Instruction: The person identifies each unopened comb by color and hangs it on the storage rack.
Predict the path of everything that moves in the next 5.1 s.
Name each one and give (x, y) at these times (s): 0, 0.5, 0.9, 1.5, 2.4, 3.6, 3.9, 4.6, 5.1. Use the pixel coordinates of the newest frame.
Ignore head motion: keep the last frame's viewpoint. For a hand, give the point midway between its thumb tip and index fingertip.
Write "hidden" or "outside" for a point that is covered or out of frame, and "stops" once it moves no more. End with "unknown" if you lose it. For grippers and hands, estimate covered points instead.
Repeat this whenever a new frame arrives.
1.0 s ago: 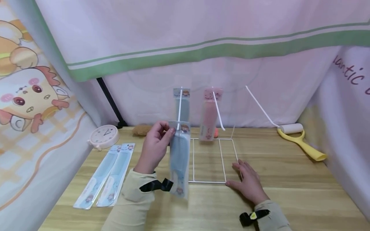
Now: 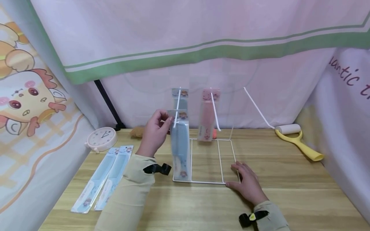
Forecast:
packaged blue comb: (181, 146) (180, 140) (181, 140) (182, 142) (183, 130) (183, 116) stops
left hand: (169, 117) (169, 114) (169, 114) (171, 115) (173, 105) (171, 100) (166, 109) (152, 131) (130, 145)

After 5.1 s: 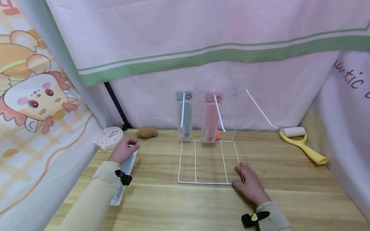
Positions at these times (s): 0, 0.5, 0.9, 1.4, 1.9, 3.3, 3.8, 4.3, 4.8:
packaged blue comb: (125, 176) (130, 179) (132, 179) (132, 176) (130, 180) (169, 187) (181, 175) (181, 165) (181, 160)
left hand: (136, 144) (134, 154) (137, 156) (136, 156) (136, 149) (156, 149) (169, 139) (168, 130) (170, 129)

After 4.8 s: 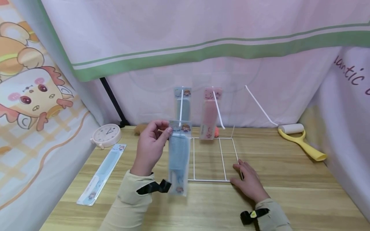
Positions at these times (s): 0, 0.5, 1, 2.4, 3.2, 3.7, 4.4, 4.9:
packaged blue comb: (179, 158) (181, 153) (181, 145) (182, 130) (182, 123) (184, 116) (183, 113) (183, 113)
left hand: (168, 127) (169, 123) (170, 116) (171, 102) (172, 95) (173, 94) (163, 111) (147, 126)

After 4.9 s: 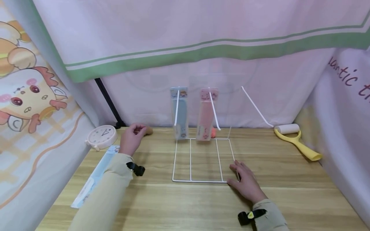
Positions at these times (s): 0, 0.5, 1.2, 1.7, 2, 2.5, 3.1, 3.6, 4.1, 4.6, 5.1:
packaged blue comb: (96, 175) (96, 175) (109, 161) (107, 174) (111, 177) (121, 176) (139, 175) (153, 174) (164, 174) (167, 167) (170, 164)
left hand: (143, 127) (116, 139) (109, 154) (108, 155) (110, 151) (124, 147) (137, 145) (150, 147) (161, 144) (163, 136) (166, 133)

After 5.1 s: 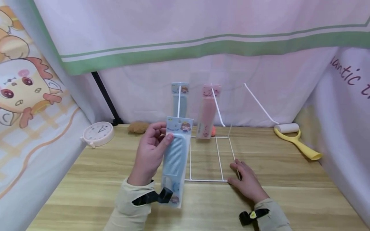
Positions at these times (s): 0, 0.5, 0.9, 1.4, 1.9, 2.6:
packaged blue comb: (176, 161) (175, 156) (180, 146) (180, 138) (180, 136) (180, 123)
left hand: (167, 129) (168, 130) (170, 132) (171, 136) (170, 134) (171, 119)

